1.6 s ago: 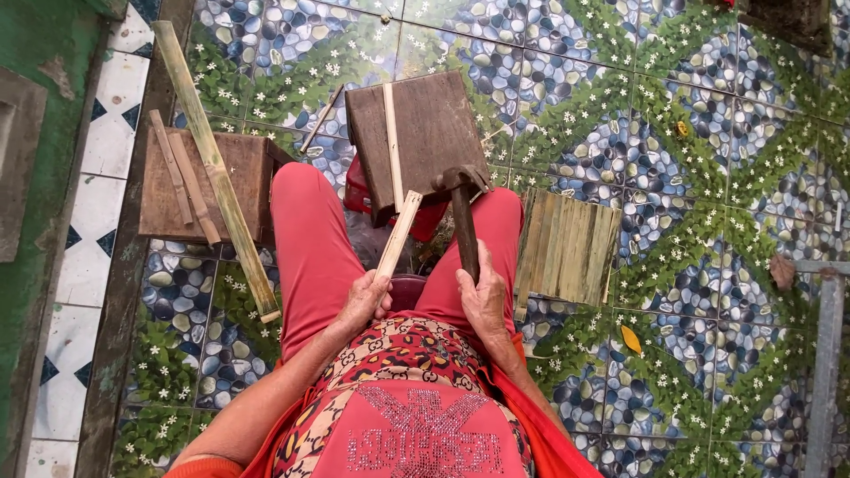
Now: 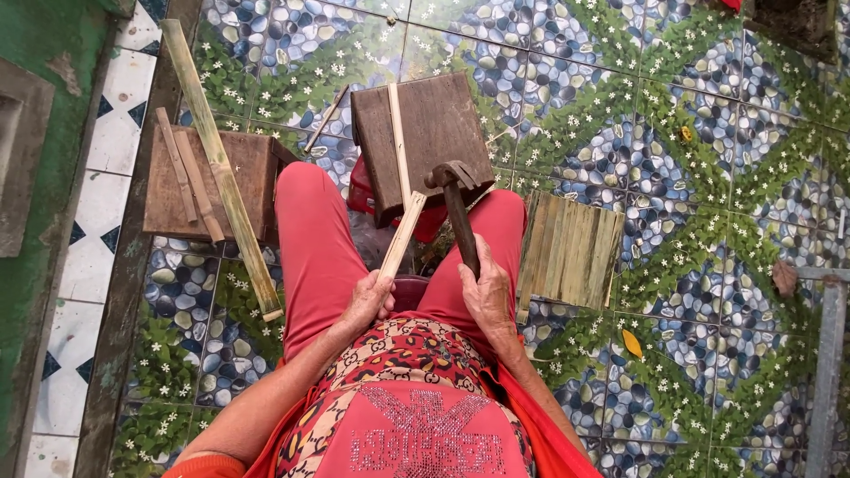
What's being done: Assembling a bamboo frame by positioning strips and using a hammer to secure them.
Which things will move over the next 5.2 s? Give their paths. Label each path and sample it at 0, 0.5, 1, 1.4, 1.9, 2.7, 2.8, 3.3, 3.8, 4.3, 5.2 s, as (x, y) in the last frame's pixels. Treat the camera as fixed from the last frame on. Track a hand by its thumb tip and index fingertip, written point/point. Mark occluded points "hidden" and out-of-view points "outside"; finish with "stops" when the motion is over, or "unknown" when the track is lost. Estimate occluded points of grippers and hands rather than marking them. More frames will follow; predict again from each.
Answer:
claw hammer with dark wooden handle: (462, 230) (463, 227) (468, 221) (463, 234) (456, 240) (484, 220) (478, 225) (478, 224) (484, 246) (491, 249) (493, 218)
short wide bamboo slat: (397, 246) (398, 245) (398, 245) (398, 244) (397, 245) (399, 246) (400, 246) (398, 246) (405, 240) (396, 227) (386, 215)
left hand: (389, 277)/(393, 287) (390, 278)/(394, 289) (390, 278)/(394, 289) (390, 277)/(394, 287) (391, 277)/(395, 287) (391, 277)/(394, 288) (390, 277)/(394, 287) (390, 277)/(394, 288) (390, 271)/(397, 283) (382, 269)/(375, 253) (379, 260)/(379, 249)
right hand: (462, 266)/(472, 235) (463, 263)/(475, 235) (468, 261)/(480, 231) (462, 270)/(469, 240) (465, 274)/(466, 243) (482, 257)/(494, 227) (476, 261)/(484, 233) (478, 261)/(488, 234) (476, 268)/(483, 244) (478, 267)/(481, 248) (505, 240)/(511, 205)

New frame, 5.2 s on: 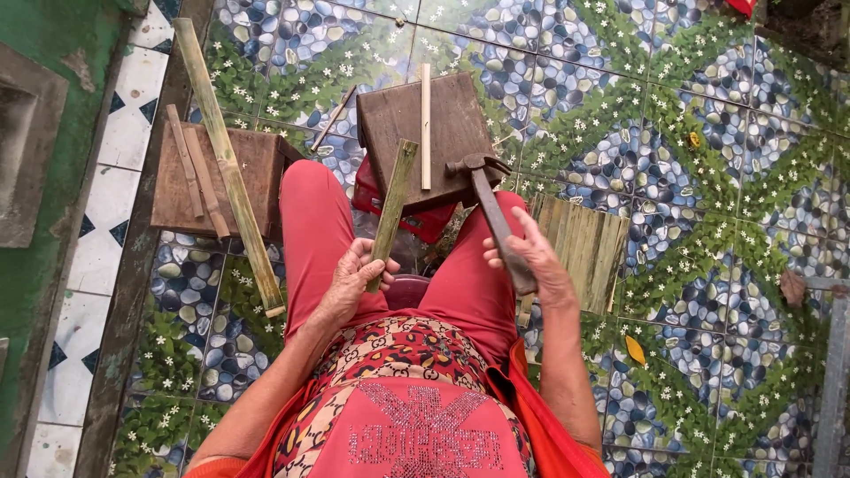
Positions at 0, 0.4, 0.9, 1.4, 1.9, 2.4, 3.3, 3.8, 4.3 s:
claw hammer with dark wooden handle: (497, 220) (518, 197) (530, 161) (526, 187) (542, 187) (555, 212) (557, 212) (525, 202) (506, 205)
short wide bamboo slat: (390, 215) (389, 218) (395, 228) (406, 231) (406, 246) (407, 231) (378, 284) (368, 268) (359, 253)
left hand: (383, 260)/(383, 249) (382, 262)/(382, 252) (385, 271)/(387, 260) (388, 276)/(391, 265) (384, 287)/(388, 276) (412, 254)/(414, 254) (385, 293)/(373, 288) (360, 269)/(368, 267) (353, 246)/(360, 254)
right hand: (508, 242)/(515, 208) (577, 219)/(559, 200) (537, 133)/(537, 136) (537, 151)/(524, 169) (567, 158)/(545, 175) (609, 190)/(571, 202) (515, 172)/(528, 197) (466, 180)/(482, 182) (444, 186)/(452, 193)

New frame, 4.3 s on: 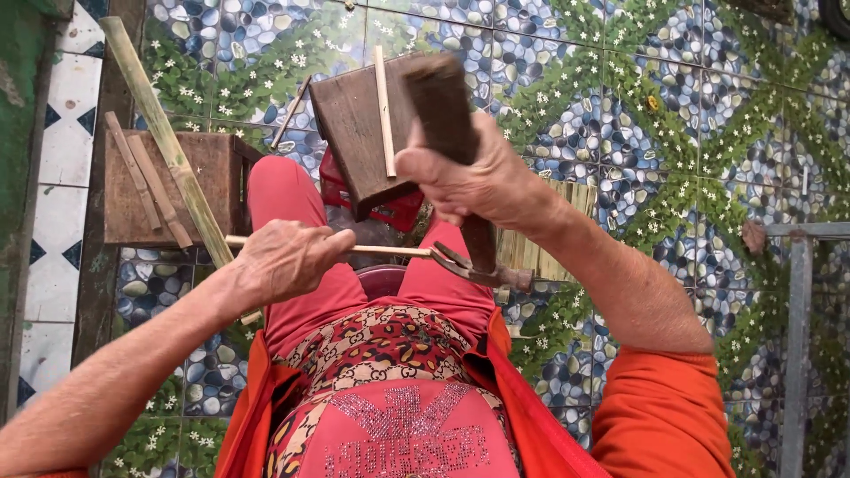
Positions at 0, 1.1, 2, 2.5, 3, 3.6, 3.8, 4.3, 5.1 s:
claw hammer with dark wooden handle: (465, 179) (606, 163) (574, 190) (546, 222) (539, 249) (511, 231) (502, 220) (455, 231) (447, 232)
short wide bamboo slat: (329, 247) (354, 204) (291, 159) (130, 221) (130, 209) (180, 197) (248, 204) (364, 255) (362, 240)
left hand: (323, 240)/(330, 248) (369, 229)/(369, 225) (357, 193)/(353, 194) (165, 217)/(158, 221) (166, 207)/(161, 204) (196, 203)/(210, 202) (254, 213)/(276, 209) (350, 270)/(374, 280) (354, 262)/(351, 220)
right hand: (400, 165)/(411, 173) (682, 126)/(649, 153) (642, 151)/(606, 173) (559, 174)/(564, 204) (551, 207)/(550, 233) (512, 193)/(520, 215) (501, 184)/(507, 201) (417, 198)/(413, 175) (419, 209)/(412, 187)

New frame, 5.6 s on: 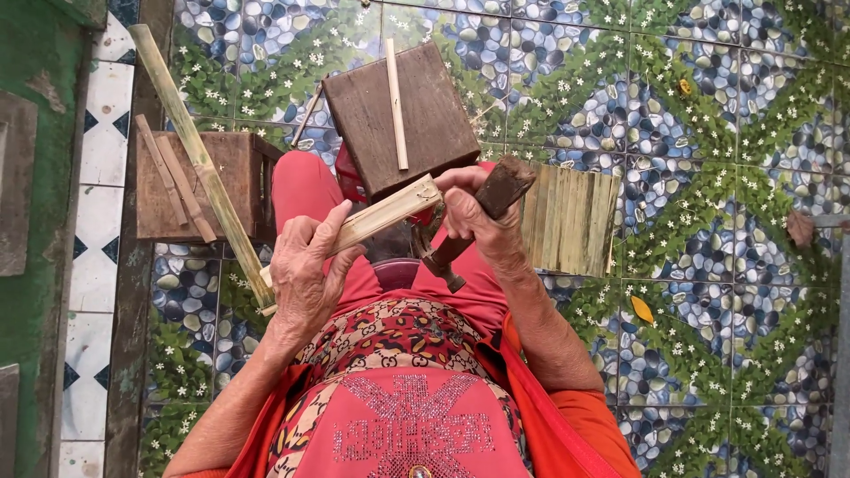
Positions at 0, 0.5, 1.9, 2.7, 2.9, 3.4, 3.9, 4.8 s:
claw hammer with dark wooden handle: (471, 223) (542, 208) (525, 242) (522, 254) (516, 249) (502, 147) (457, 155) (448, 161)
short wide bamboo slat: (353, 230) (295, 193) (192, 192) (200, 198) stops
short narrow bamboo strip: (396, 104) (396, 104) (396, 104) (394, 101) (385, 99) (350, 135) (354, 124) (370, 108)
left hand: (360, 246)/(344, 205) (312, 216)/(304, 203) (220, 203)/(194, 186) (395, 162)/(395, 148) (381, 166)/(380, 140) (335, 178)/(340, 162) (344, 181)/(346, 163) (358, 162)/(351, 148)
right hand: (448, 192)/(438, 180) (537, 172)/(520, 167) (527, 203)/(516, 199) (533, 217)/(522, 214) (520, 213)/(510, 211) (563, 122)/(548, 125) (489, 165)/(471, 166) (501, 221)/(489, 218)

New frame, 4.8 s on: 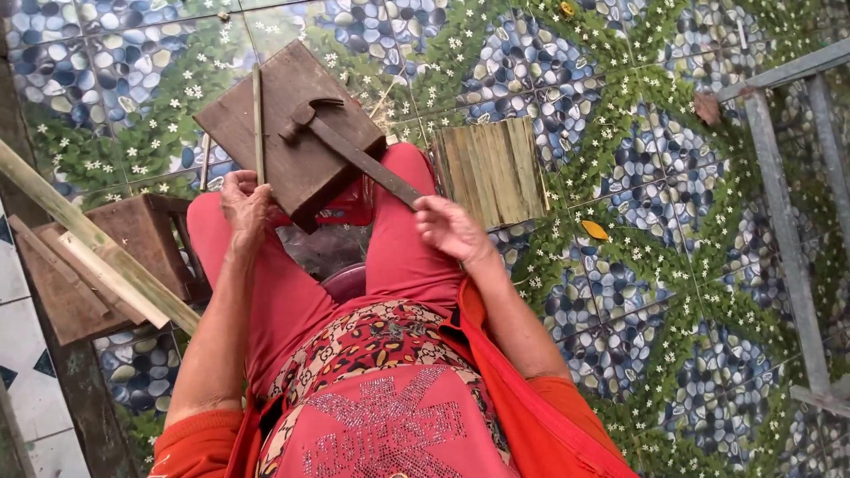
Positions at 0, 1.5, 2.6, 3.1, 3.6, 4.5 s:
left hand: (268, 188)/(255, 177) (234, 206)/(229, 196) (231, 205)/(226, 196) (231, 207)/(226, 197) (229, 208)/(225, 198) (209, 197)/(207, 191)
right hand: (428, 200)/(417, 201) (465, 239)/(471, 231) (468, 241)/(470, 229) (462, 239)/(468, 233) (492, 266)/(492, 267) (513, 226)/(509, 225)

